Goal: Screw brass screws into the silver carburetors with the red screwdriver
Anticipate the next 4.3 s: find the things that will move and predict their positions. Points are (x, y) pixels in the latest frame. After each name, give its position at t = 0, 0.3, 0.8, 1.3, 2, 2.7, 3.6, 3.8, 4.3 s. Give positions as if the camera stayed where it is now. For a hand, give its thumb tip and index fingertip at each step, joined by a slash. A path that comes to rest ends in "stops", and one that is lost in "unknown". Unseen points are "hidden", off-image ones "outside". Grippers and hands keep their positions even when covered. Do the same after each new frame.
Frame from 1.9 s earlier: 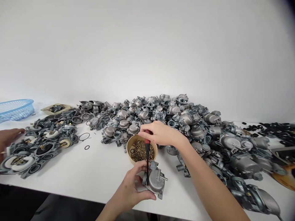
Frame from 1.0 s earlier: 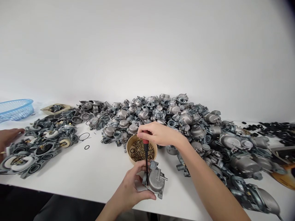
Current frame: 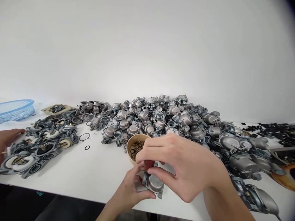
right hand: (153, 170)/(140, 171) (143, 175)/(156, 169) (141, 164)/(147, 165) (152, 165)/(139, 166) (154, 168)/(137, 166) (151, 173)/(137, 167) (145, 168)/(137, 161) (154, 166)/(132, 165) (141, 178)/(138, 167)

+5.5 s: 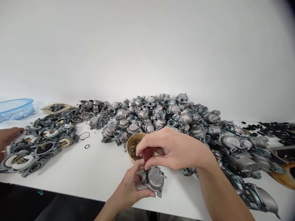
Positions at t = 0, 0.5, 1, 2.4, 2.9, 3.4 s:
red-handled screwdriver: (148, 157) (149, 159) (150, 162) (158, 124) (160, 121) (157, 125)
left hand: (155, 194)/(147, 161) (156, 194)/(149, 163) (157, 195)/(151, 165) (150, 185)/(150, 164) (147, 181)/(149, 164) (148, 180)/(149, 163)
right hand: (143, 167)/(139, 160) (149, 162)/(140, 161) (145, 172)/(143, 165) (154, 126)/(155, 121) (156, 124)/(157, 122) (155, 127)/(155, 127)

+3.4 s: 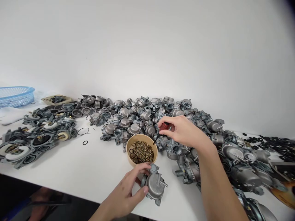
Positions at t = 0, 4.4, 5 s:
red-handled screwdriver: (162, 129) (149, 134) (156, 131)
right hand: (160, 131)/(159, 131) (149, 134)/(148, 139) (157, 130)/(156, 134)

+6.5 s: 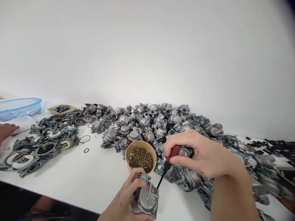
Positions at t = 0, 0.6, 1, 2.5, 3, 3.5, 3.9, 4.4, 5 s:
red-handled screwdriver: (169, 160) (169, 160) (167, 161) (167, 164) (170, 162) (168, 163) (167, 164) (165, 167) (166, 170)
right hand: (169, 157)/(170, 162) (169, 157)/(169, 160) (165, 161)/(164, 163) (164, 165)/(164, 168) (169, 160)/(168, 163) (166, 163)/(166, 166) (161, 168)/(158, 164) (166, 167)/(150, 159) (164, 171)/(149, 166)

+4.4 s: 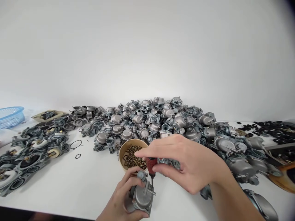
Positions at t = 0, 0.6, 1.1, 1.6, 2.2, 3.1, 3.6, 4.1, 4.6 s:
red-handled screwdriver: (152, 167) (153, 169) (156, 165) (157, 166) (152, 167) (155, 166) (158, 165) (157, 170) (156, 162)
left hand: (150, 217)/(144, 188) (149, 220)/(143, 186) (146, 210)/(143, 186) (151, 218)/(147, 187) (138, 209)/(145, 179) (139, 209)/(146, 180) (138, 210)/(146, 181) (139, 209)/(146, 180) (138, 205)/(144, 179)
right hand: (153, 166)/(136, 160) (151, 171)/(134, 168) (156, 163)/(139, 157) (159, 164)/(141, 154) (151, 166)/(140, 157) (153, 161)/(146, 156) (144, 170)/(164, 165) (149, 150)/(161, 162) (144, 163)/(144, 158)

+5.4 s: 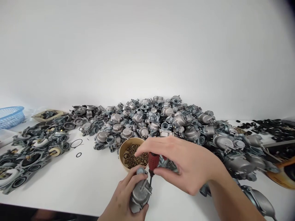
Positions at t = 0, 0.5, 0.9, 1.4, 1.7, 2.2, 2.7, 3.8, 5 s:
red-handled screwdriver: (153, 163) (156, 163) (155, 166) (157, 163) (158, 163) (158, 163) (159, 164) (158, 161) (156, 166)
right hand: (153, 170)/(137, 160) (152, 164)/(158, 165) (161, 170)/(154, 170) (154, 172)/(138, 154) (145, 174)/(152, 167) (148, 167)/(159, 170) (151, 167)/(159, 168) (148, 167)/(157, 165) (147, 174)/(155, 172)

